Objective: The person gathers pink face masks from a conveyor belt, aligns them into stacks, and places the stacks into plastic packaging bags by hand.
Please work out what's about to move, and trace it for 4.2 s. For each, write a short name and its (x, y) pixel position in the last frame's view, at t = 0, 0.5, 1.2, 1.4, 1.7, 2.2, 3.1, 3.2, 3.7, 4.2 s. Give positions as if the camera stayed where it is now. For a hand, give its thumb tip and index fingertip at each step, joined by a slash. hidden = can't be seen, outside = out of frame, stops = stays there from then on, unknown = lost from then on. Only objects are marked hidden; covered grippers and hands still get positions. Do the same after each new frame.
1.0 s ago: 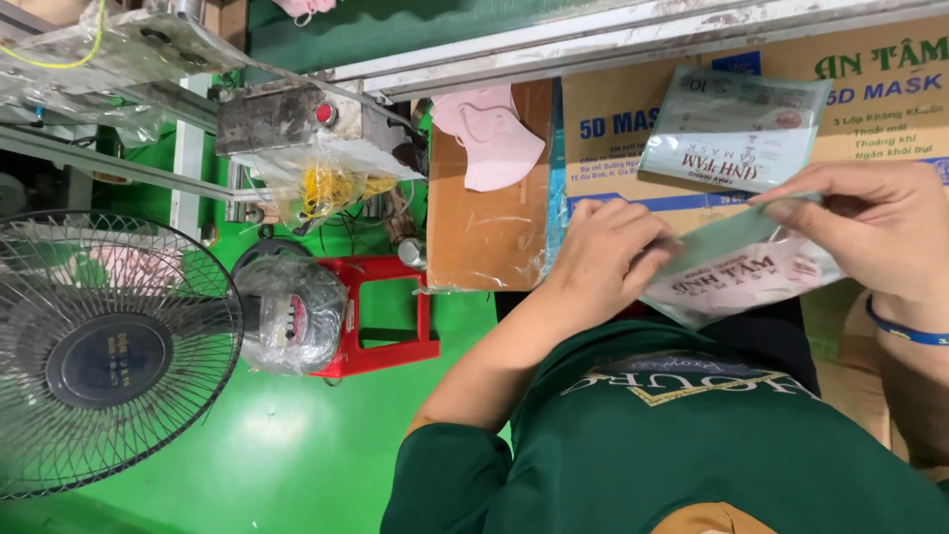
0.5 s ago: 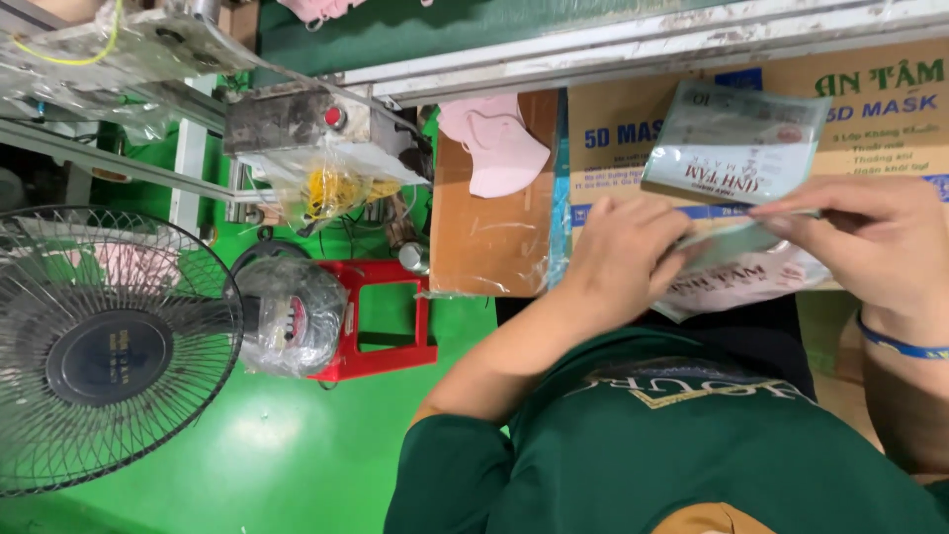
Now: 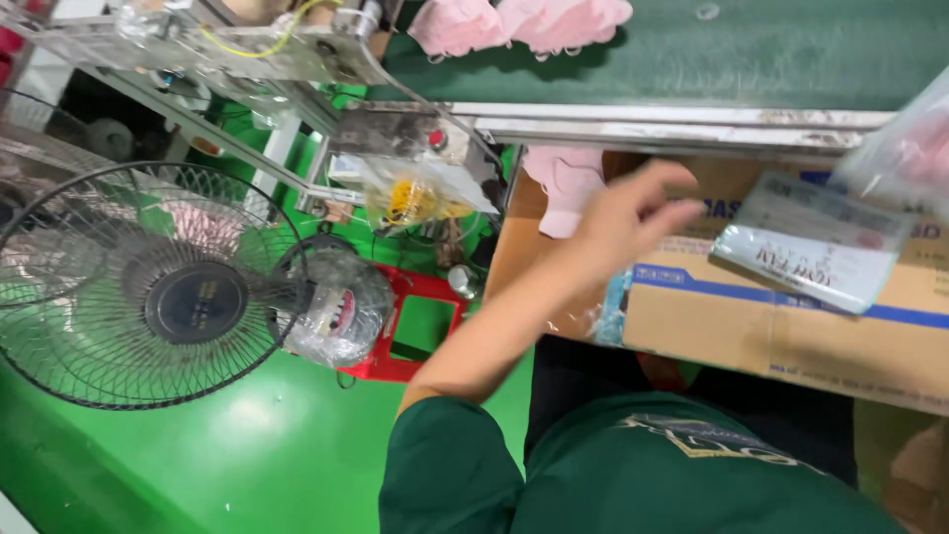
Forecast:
printed plastic bag of pink masks: (880, 254) outside stops
printed plastic packaging bag: (813, 240) (813, 240) (813, 240) (813, 240) (813, 240) (813, 240) (825, 252) (803, 243) (818, 263) (803, 251)
stack of pink face masks: (564, 21) outside (773, 244) (736, 291) (678, 318) (706, 330) (599, 330) (598, 336) (709, 379) (723, 382)
left hand: (690, 213)/(683, 182) outside (697, 276)/(682, 215) (700, 333)/(702, 263) (653, 336)/(656, 275) (659, 364)/(658, 286) (565, 332)/(581, 311) (564, 338)/(577, 316) (668, 376)/(695, 304) (683, 373)/(700, 356)

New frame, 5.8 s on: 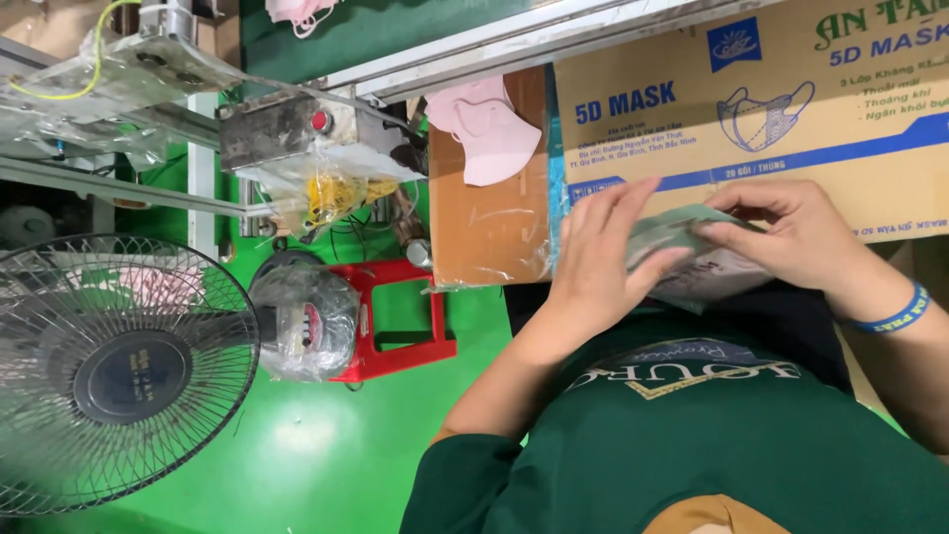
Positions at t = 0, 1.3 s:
printed plastic packaging bag: (697, 258) outside
stack of pink face masks: (712, 277) outside
left hand: (678, 250)/(652, 188) outside
right hand: (712, 231)/(703, 215) outside

